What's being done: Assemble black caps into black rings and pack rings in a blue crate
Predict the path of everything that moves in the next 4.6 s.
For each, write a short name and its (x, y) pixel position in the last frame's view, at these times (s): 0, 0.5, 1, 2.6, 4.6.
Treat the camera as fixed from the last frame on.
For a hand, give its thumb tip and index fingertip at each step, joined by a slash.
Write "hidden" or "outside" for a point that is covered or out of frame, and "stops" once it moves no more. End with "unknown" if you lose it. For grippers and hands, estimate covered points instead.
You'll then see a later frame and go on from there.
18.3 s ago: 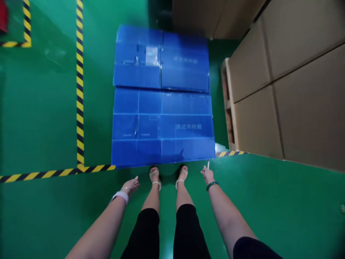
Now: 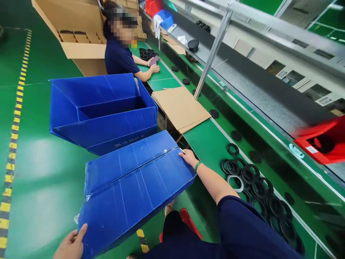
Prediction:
small silver utility knife: (182, 151) (187, 155) (186, 151) (189, 170) (169, 159)
taped blue plastic crate: (135, 189) (147, 181) (148, 181) (152, 183) (158, 174)
right hand: (179, 154)/(183, 156) (187, 159)/(188, 158) (186, 153)/(189, 155) (190, 174)/(190, 175) (172, 159)/(172, 162)

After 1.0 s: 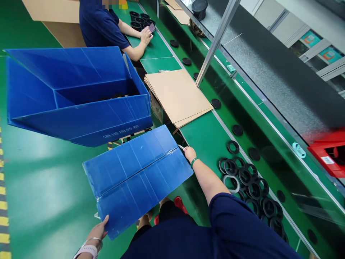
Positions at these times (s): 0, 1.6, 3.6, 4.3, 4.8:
small silver utility knife: (182, 147) (183, 167) (161, 156) (96, 194) (99, 188)
taped blue plastic crate: (138, 178) (142, 180) (149, 171) (146, 180) (146, 180)
left hand: (109, 213)/(108, 221) (112, 217)/(111, 222) (120, 211)/(119, 214) (123, 208)/(123, 207) (123, 210)/(123, 210)
right hand: (181, 149)/(184, 152) (184, 171)/(184, 172) (164, 158)/(165, 159) (96, 189)/(98, 187) (100, 186)/(106, 181)

